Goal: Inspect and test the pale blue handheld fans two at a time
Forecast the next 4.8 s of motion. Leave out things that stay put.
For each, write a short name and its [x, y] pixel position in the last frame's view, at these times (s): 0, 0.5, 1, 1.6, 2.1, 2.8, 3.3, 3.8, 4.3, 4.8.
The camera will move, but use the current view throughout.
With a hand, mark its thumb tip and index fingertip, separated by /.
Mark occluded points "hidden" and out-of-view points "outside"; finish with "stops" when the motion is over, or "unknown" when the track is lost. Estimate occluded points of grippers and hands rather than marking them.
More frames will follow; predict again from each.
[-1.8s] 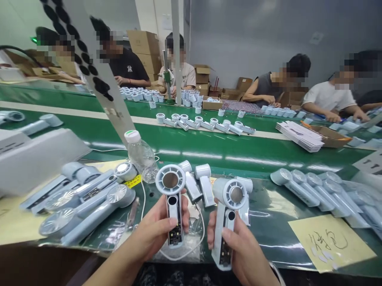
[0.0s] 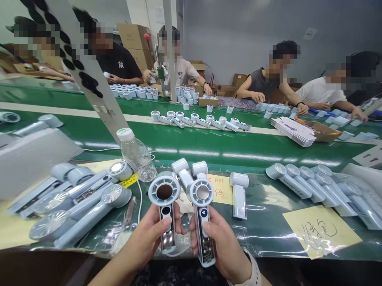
pale blue handheld fan: [166, 211] [167, 208] [170, 214] [173, 222] [171, 220] [169, 218] [177, 231] [177, 226] [179, 219] [172, 215]
pale blue handheld fan: [204, 216] [205, 214] [205, 215] [204, 224] [207, 224] [221, 237] [210, 231] [214, 239] [236, 255] [217, 210]
left hand: [171, 218]/[177, 213] [173, 213]/[181, 206] unknown
right hand: [201, 220]/[193, 221] [202, 220]/[196, 218] [200, 231]/[194, 219] [213, 211]/[195, 211] [217, 212]/[197, 213] [216, 242]/[216, 231] [214, 220]/[198, 227] [220, 214]/[207, 222] [216, 239]/[219, 215] [210, 232]/[209, 215]

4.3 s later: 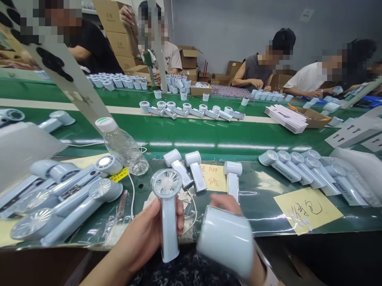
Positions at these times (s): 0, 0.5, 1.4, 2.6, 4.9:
pale blue handheld fan: [168, 211] [160, 208] [160, 216] [187, 201] [173, 211]
pale blue handheld fan: [226, 240] [209, 200] [215, 219] [215, 202] [216, 249]
left hand: [163, 195]/[179, 205] [156, 198]/[168, 207] [155, 207]/[172, 208] [181, 207]/[187, 187] unknown
right hand: [207, 227]/[210, 204] [201, 221]/[201, 205] [223, 210]/[208, 211] [224, 188]/[214, 184] [202, 226]/[194, 205]

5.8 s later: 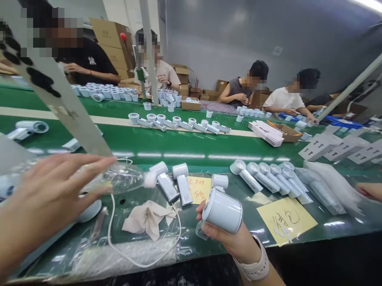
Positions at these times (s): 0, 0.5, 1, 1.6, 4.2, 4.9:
pale blue handheld fan: [221, 212] [223, 217] [218, 214] [219, 215] hidden [234, 177]
pale blue handheld fan: [165, 181] [165, 181] [165, 181] [165, 181] [165, 181] [158, 178]
pale blue handheld fan: [220, 182] [220, 182] [220, 182] [220, 182] [220, 182] [218, 195]
clear plastic water bottle: [122, 180] [99, 206] [84, 200] [94, 164] [102, 161] [102, 161]
beige wiping cloth: [147, 218] [147, 218] [147, 218] [147, 218] [122, 196] [115, 206]
left hand: [109, 185]/[108, 163] [88, 201]/[126, 195] [79, 207]/[112, 202] [111, 168]/[98, 155] [135, 201]/[127, 186] [167, 191]/[166, 192]

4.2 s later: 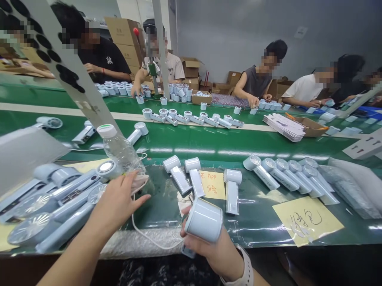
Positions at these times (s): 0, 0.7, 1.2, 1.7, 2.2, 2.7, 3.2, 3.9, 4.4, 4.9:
pale blue handheld fan: [177, 175] [170, 169] [164, 208] [108, 213] [111, 209] [104, 211] [104, 219] [96, 214] [116, 202] [150, 192]
pale blue handheld fan: [195, 176] [195, 176] [195, 176] [195, 176] [195, 176] [195, 176] [195, 176] [195, 176] [168, 188] [161, 189]
pale blue handheld fan: [232, 190] [230, 190] [212, 185] [139, 194] [147, 189] [142, 192] [144, 200] [139, 192] [135, 183] [199, 192]
beige wiping cloth: [138, 184] [129, 198] stops
white charging cable: [160, 246] [160, 246] [160, 246] [165, 253] [137, 281] [138, 278] [155, 267] [149, 280] [114, 224] [114, 224]
left hand: [150, 190]/[142, 176] [179, 182]/[178, 183] [162, 199]/[174, 196] [82, 212]/[127, 199] [78, 214]/[136, 204] [63, 215]/[127, 205] [62, 224]/[128, 211] [48, 229]/[128, 195] [110, 201]/[133, 183] [151, 190]/[167, 180]

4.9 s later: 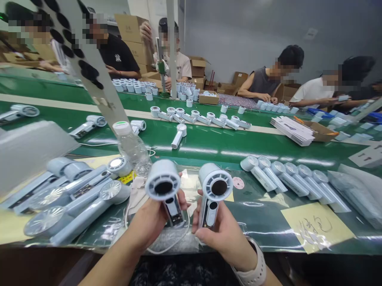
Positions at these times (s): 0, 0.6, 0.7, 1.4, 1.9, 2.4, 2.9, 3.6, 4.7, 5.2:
pale blue handheld fan: [166, 191] [179, 209] [178, 209] [171, 208] [173, 203] [177, 206] [183, 212] [180, 216] [191, 215] [187, 210]
pale blue handheld fan: [173, 188] [164, 191] stops
pale blue handheld fan: [213, 193] [211, 211] [211, 211] [211, 216] [208, 213] [211, 213] [211, 217] [216, 223] [219, 218] [214, 206]
left hand: [167, 188]/[181, 179] [185, 227]/[191, 214] [182, 228]/[191, 211] [179, 215]/[186, 198] [182, 209]/[185, 197] [187, 213]/[190, 205] [182, 204]/[183, 201] [182, 198]/[191, 214] [188, 214]/[187, 207] [186, 203]/[184, 201]
right hand: [196, 232]/[196, 203] [209, 223]/[202, 208] [210, 225]/[202, 211] [212, 222]/[201, 218] [208, 212]/[200, 217] [209, 214]/[202, 222] [221, 206]/[201, 204] [222, 205]/[210, 221] [223, 203]/[214, 198] [206, 225]/[213, 209]

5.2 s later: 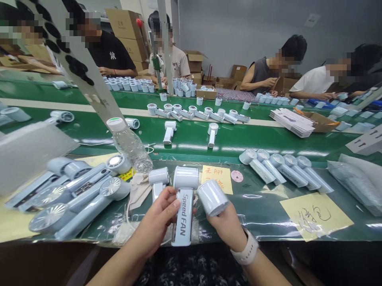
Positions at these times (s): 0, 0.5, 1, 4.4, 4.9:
pale blue handheld fan: [184, 203] [193, 200] [195, 206] hidden hidden
pale blue handheld fan: [212, 199] [228, 201] [222, 210] hidden hidden
pale blue handheld fan: [213, 134] [213, 134] [213, 134] [220, 132] [206, 132]
pale blue handheld fan: [169, 132] [169, 132] [169, 132] [169, 132] [179, 121]
left hand: [183, 196]/[182, 195] [205, 221]/[190, 197] [197, 215]/[193, 201] unknown
right hand: [204, 217]/[211, 201] [224, 202]/[217, 193] [219, 210]/[211, 202] [209, 138]/[212, 135] [196, 144]/[199, 144]

